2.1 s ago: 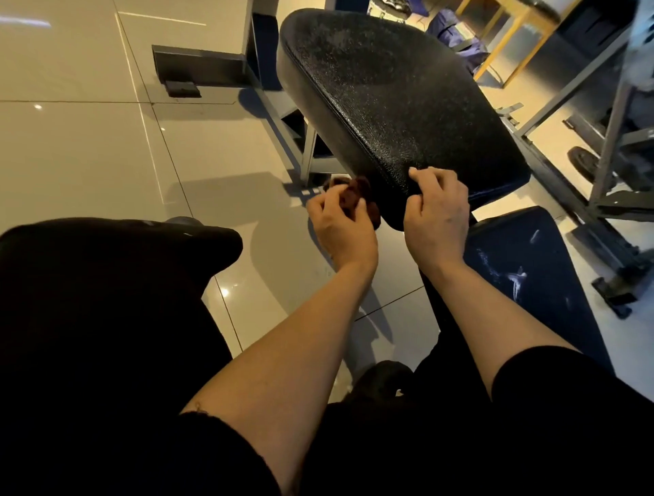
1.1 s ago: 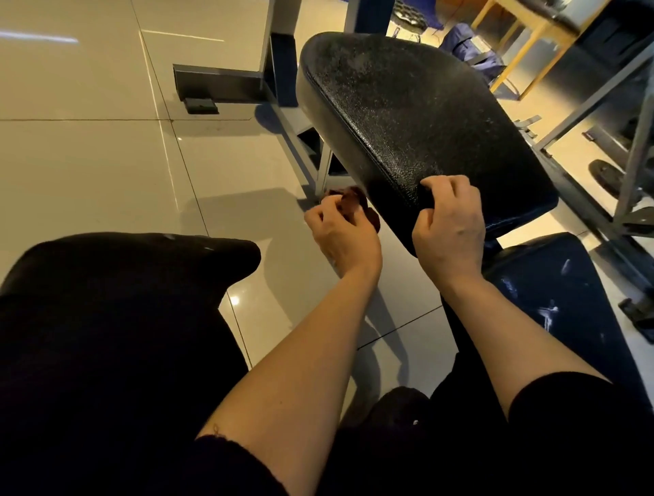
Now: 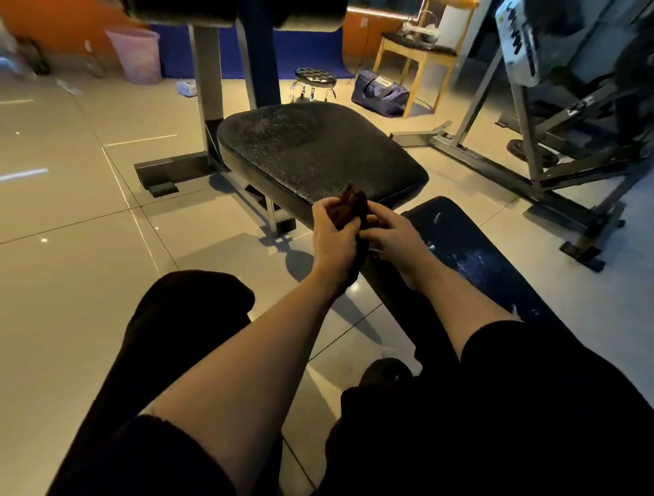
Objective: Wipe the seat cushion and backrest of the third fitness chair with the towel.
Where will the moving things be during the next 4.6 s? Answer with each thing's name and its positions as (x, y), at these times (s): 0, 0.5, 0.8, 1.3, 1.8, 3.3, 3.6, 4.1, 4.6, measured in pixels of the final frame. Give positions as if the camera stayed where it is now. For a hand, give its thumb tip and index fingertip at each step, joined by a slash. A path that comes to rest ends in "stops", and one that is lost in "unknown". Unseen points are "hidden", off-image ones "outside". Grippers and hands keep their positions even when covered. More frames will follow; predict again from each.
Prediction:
dark red towel: (350, 210) (406, 233) (409, 234) (429, 238) (453, 245) (463, 280) (475, 314) (485, 318) (485, 306)
left hand: (356, 222)/(343, 202) (385, 258)/(386, 237) (390, 277)/(388, 251) (401, 277)/(398, 247) (393, 271)/(401, 244) (427, 297)/(443, 297) (423, 309)/(446, 309) (435, 315)/(443, 314) (414, 295)/(436, 291)
right hand: (358, 233)/(344, 210) (397, 250)/(411, 217) (413, 257)/(410, 237) (424, 263)/(419, 243) (423, 257)/(425, 242) (438, 301)/(449, 277) (444, 320)/(461, 303) (466, 331)/(480, 313) (470, 324)/(485, 308)

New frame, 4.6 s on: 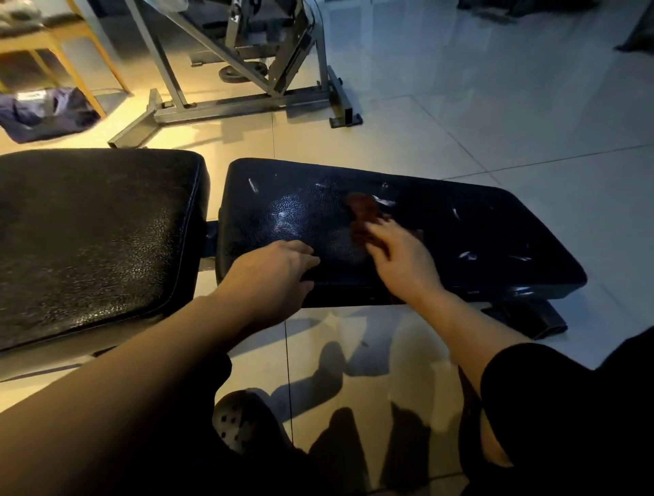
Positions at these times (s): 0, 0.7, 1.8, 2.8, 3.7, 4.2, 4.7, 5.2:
dark red towel: (365, 219) (267, 216) (274, 187) (241, 187) (266, 168) (263, 208) (266, 196) (253, 184)
left hand: (318, 275)/(326, 249) (266, 270)/(272, 242) (267, 255)/(252, 213) (275, 241)/(248, 200) (272, 243)/(247, 200) (270, 257)/(245, 211) (262, 267)/(236, 220) (264, 244)/(238, 204)
right hand: (371, 244)/(365, 220) (273, 247)/(259, 221) (281, 205)/(266, 180) (262, 207)/(233, 190) (271, 181)/(252, 167) (281, 224)/(246, 189) (280, 215)/(248, 183) (258, 196)/(239, 181)

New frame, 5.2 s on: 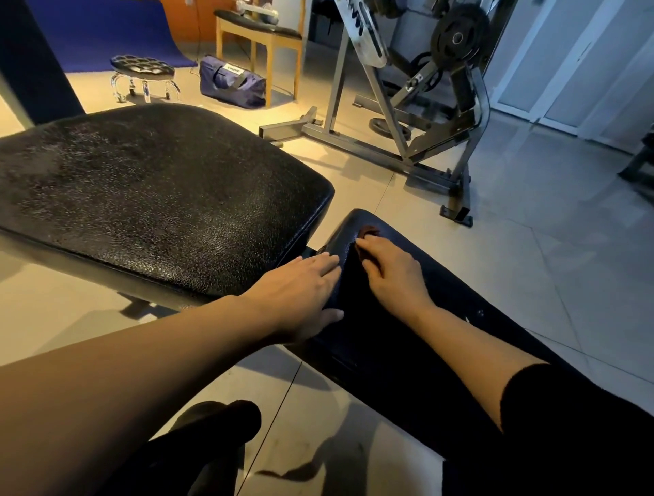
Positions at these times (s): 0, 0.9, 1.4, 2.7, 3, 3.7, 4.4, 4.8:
dark red towel: (367, 242) (349, 224) (376, 231) (427, 282) (400, 249) (471, 306) (501, 371) (498, 368)
left hand: (348, 307)/(347, 254) (367, 287)/(363, 240) (374, 288)/(376, 249) (398, 300)/(397, 260) (390, 281)/(381, 244) (447, 328)/(447, 293) (452, 363)/(432, 330) (440, 364)/(422, 334)
right hand: (364, 256)/(356, 233) (350, 239)/(338, 217) (374, 245)/(366, 225) (425, 277)/(419, 270) (396, 248)/(391, 234) (472, 302)/(466, 286) (509, 347)/(501, 342) (508, 345)/(498, 331)

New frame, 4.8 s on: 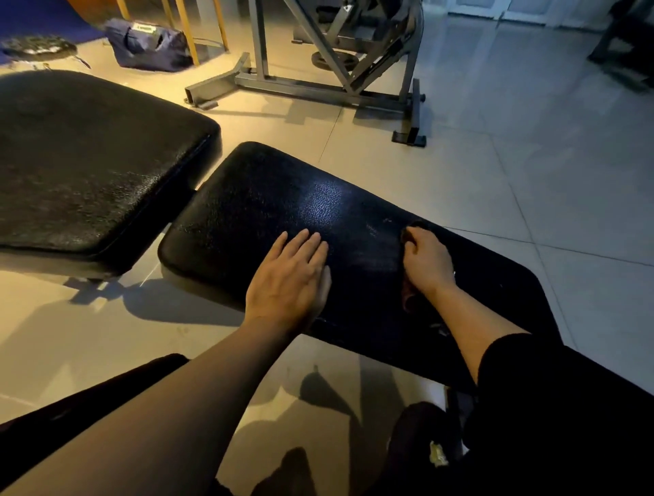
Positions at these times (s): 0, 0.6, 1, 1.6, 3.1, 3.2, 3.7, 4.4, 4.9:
dark red towel: (408, 266) (372, 247) (373, 249) (389, 239) (289, 243) (255, 258) (215, 248) (352, 303) (330, 299)
left hand: (325, 269)/(316, 248) (326, 270)/(315, 249) (324, 269)/(315, 246) (324, 267)/(315, 245) (255, 279)/(243, 251) (230, 284)/(207, 248) (199, 296)/(172, 259) (263, 329)/(263, 290) (309, 341)/(315, 309)
right hand: (411, 241)/(406, 232) (374, 227)/(367, 217) (369, 233)/(363, 215) (389, 224)/(380, 227) (283, 237)/(278, 215) (252, 249)/(238, 225) (210, 224)/(202, 204) (348, 286)/(341, 262) (333, 288)/(325, 261)

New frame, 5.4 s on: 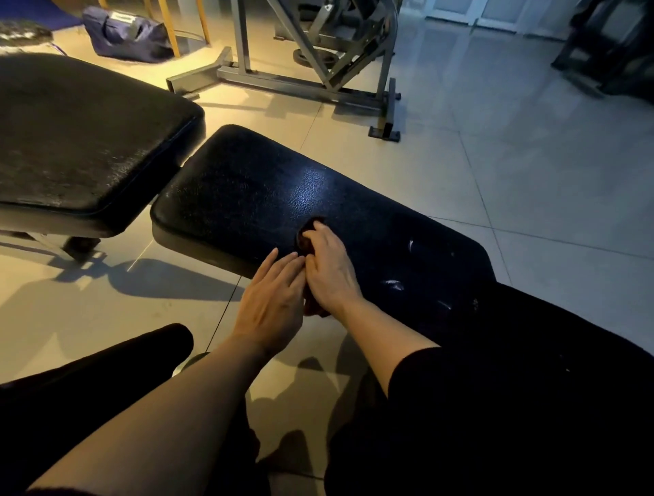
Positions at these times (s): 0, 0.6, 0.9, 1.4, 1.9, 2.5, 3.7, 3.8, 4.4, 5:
dark red towel: (310, 256) (392, 283) (395, 277) (399, 282) (402, 282) (382, 280) (402, 285) (405, 285) (419, 251) (399, 238)
left hand: (303, 291)/(308, 273) (364, 291)/(374, 257) (349, 313)/(362, 278) (372, 308)/(370, 276) (375, 316)/(367, 288) (383, 311)/(369, 289) (396, 282)/(383, 271) (398, 275)/(388, 266) (402, 271)/(389, 255) (401, 269)/(388, 256)
right hand: (311, 250)/(306, 229) (404, 305)/(392, 273) (404, 297)/(395, 271) (409, 300)/(395, 279) (415, 306)/(398, 288) (396, 294)/(374, 283) (411, 288)/(394, 276) (412, 279)/(402, 266) (425, 252)/(416, 237) (405, 250)/(395, 234)

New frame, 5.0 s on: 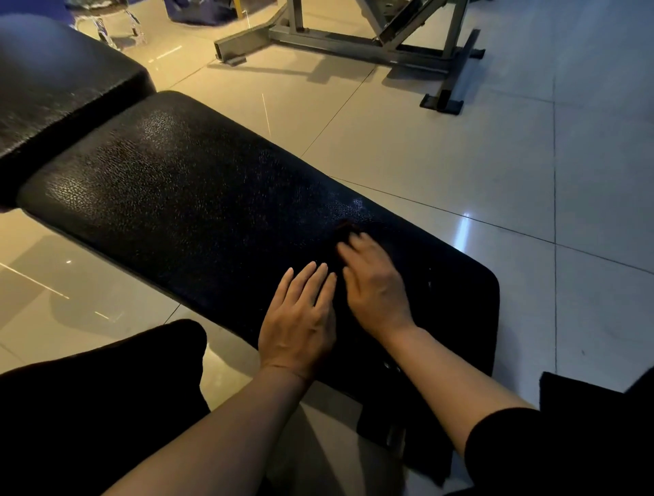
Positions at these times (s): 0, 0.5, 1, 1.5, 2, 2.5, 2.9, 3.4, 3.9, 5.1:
dark red towel: (349, 251) (330, 227) (323, 198) (365, 220) (426, 274) (415, 310) (362, 336) (332, 332) (347, 354) (305, 313)
left hand: (326, 296)/(324, 273) (314, 252)/(312, 237) (317, 254)/(314, 231) (319, 253)/(315, 230) (342, 284)/(346, 262) (348, 345)/(346, 313) (350, 382)/(344, 333) (327, 422)/(327, 368) (327, 420)/(325, 363) (231, 355)/(219, 310)
right hand: (353, 269)/(347, 244) (337, 245)/(329, 222) (332, 214)/(325, 194) (365, 222)/(362, 205) (436, 267)/(432, 247) (427, 290)/(422, 266) (380, 350)/(363, 316) (346, 352)/(332, 322) (362, 376)/(340, 346) (306, 292)/(299, 271)

